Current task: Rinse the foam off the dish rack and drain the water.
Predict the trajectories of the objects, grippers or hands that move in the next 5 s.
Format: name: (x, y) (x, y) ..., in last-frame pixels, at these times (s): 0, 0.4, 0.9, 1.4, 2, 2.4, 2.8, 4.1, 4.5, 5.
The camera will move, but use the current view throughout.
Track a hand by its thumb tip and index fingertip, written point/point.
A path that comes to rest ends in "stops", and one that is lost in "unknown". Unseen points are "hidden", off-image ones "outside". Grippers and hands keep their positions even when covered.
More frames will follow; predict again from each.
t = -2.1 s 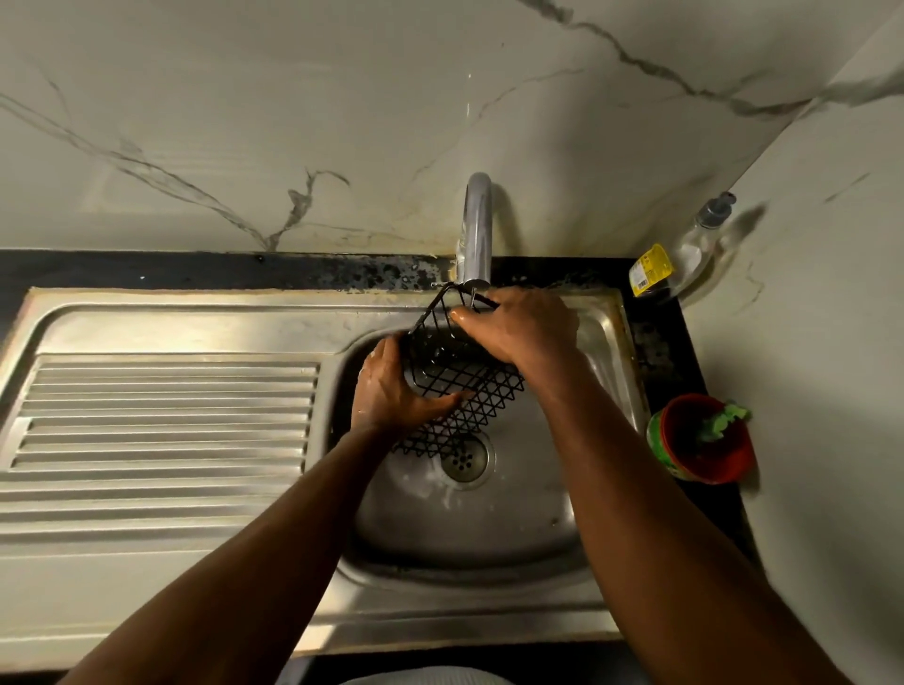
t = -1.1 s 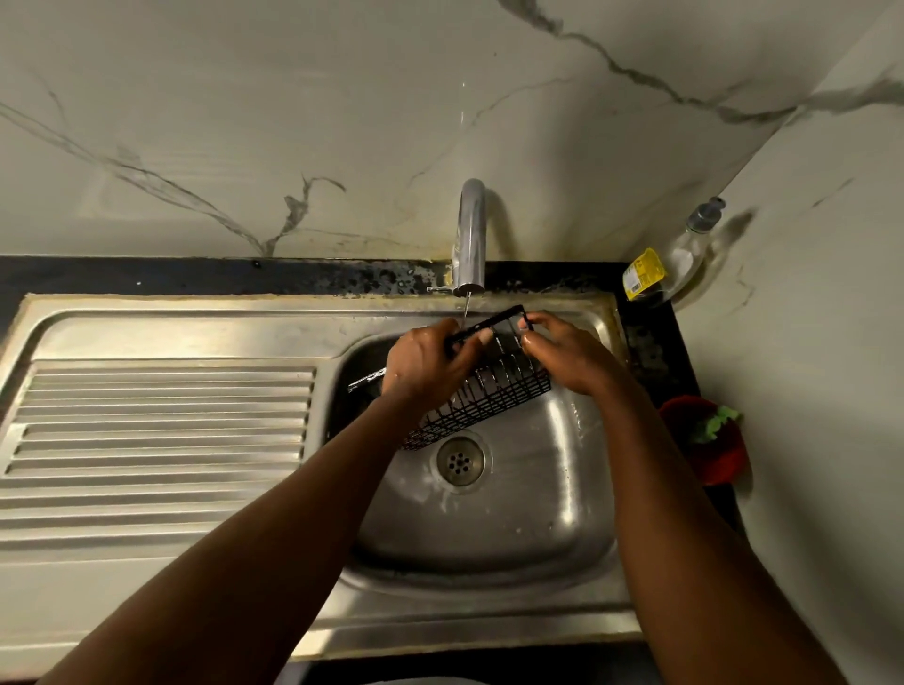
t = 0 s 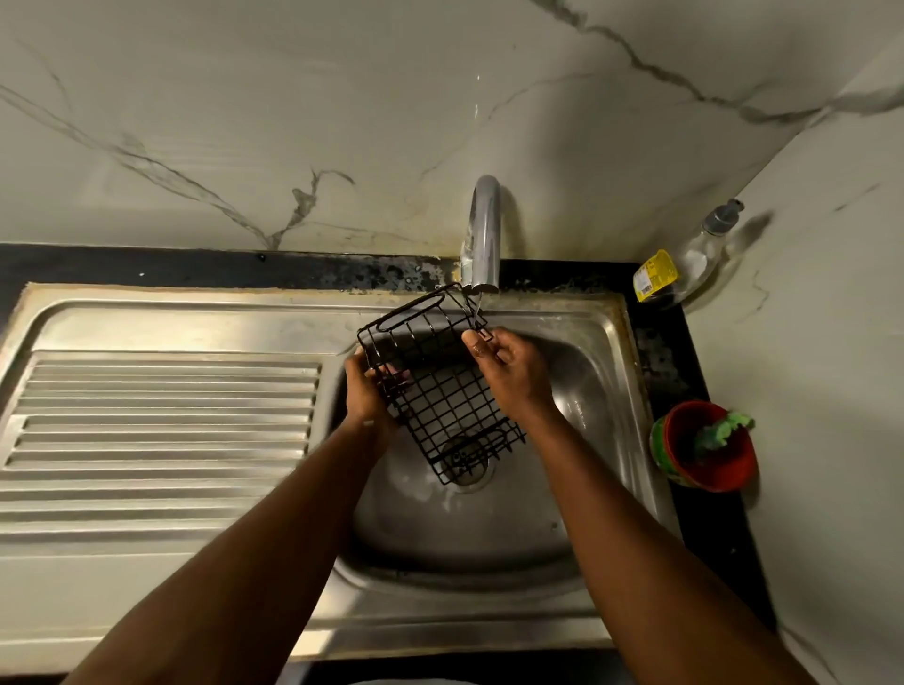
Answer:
black wire dish rack: (441, 384) (476, 403) (469, 406) (491, 401) (453, 387) (452, 383) (470, 390) (452, 412) (436, 390) (468, 392)
left hand: (365, 347)/(402, 365) (420, 334)/(420, 360) (413, 326)/(425, 367) (409, 312)/(433, 335) (388, 313)/(386, 336) (377, 304)/(392, 335) (399, 323)/(407, 352) (391, 360)/(413, 377) (372, 378)/(385, 396) (366, 318)/(402, 350)
right hand: (468, 333)/(473, 351) (446, 401)/(466, 378) (485, 347)/(487, 349) (429, 349)/(434, 360) (500, 328)/(501, 341) (445, 326)/(442, 330) (497, 322)/(518, 346) (494, 314)/(489, 336) (492, 358)/(489, 389) (498, 332)/(503, 359)

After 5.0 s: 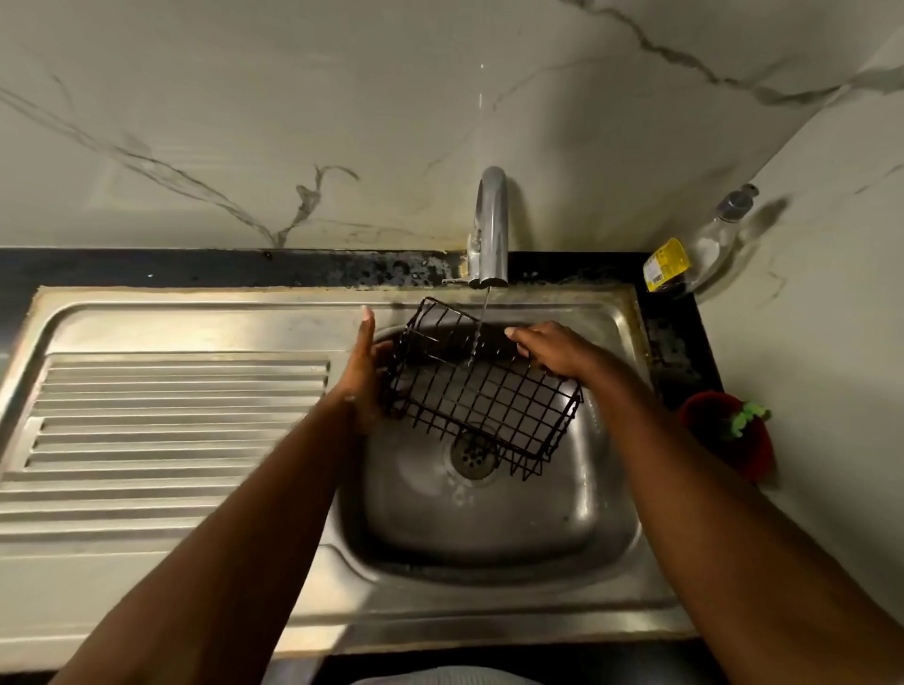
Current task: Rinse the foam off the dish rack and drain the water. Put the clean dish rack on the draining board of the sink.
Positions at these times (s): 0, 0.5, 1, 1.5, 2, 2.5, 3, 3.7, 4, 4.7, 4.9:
black wire dish rack: (477, 387) (490, 408) (486, 404) (474, 416) (475, 416) (473, 414) (473, 414) (473, 414) (475, 415) (486, 437) (490, 430)
chrome tap handle: (455, 280) (455, 280) (455, 280) (455, 280) (455, 280) (458, 280) (459, 273) (475, 276) stops
left hand: (373, 315)/(410, 346) (443, 362)/(426, 386) (436, 413)/(412, 397) (443, 401)/(425, 402) (435, 386)/(416, 388) (426, 317)/(422, 318) (427, 314)/(416, 307) (418, 392)/(401, 378) (432, 368)/(400, 398) (403, 368)/(410, 388) (397, 390)/(394, 390)
right hand: (506, 326)/(512, 353) (496, 350)/(522, 372) (544, 371)/(554, 385) (556, 413)/(544, 406) (539, 408)/(552, 387) (481, 289)/(484, 262) (458, 282)/(458, 268) (545, 403)/(562, 391) (541, 382)/(537, 409) (580, 412)/(575, 424) (608, 419)/(571, 415)

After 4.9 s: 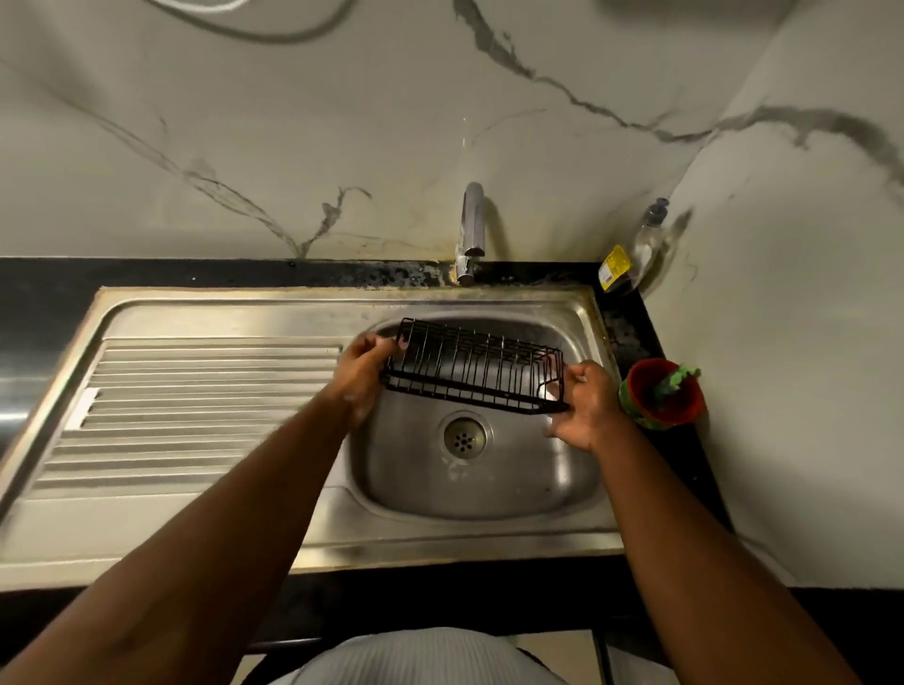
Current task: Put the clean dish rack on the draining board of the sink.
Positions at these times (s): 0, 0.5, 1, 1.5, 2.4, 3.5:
black wire dish rack: (475, 366) (476, 365) (467, 353) (462, 387) (414, 388) (172, 411)
left hand: (400, 346)/(398, 348) (419, 341)/(420, 341) (413, 303)/(404, 285) (415, 330)/(401, 310) (373, 310)/(364, 332) (126, 369)/(114, 382)
right hand: (569, 369)/(539, 367) (555, 343)/(576, 322) (564, 319)/(578, 309) (565, 366)/(575, 359) (517, 345)/(523, 368) (264, 364)/(300, 360)

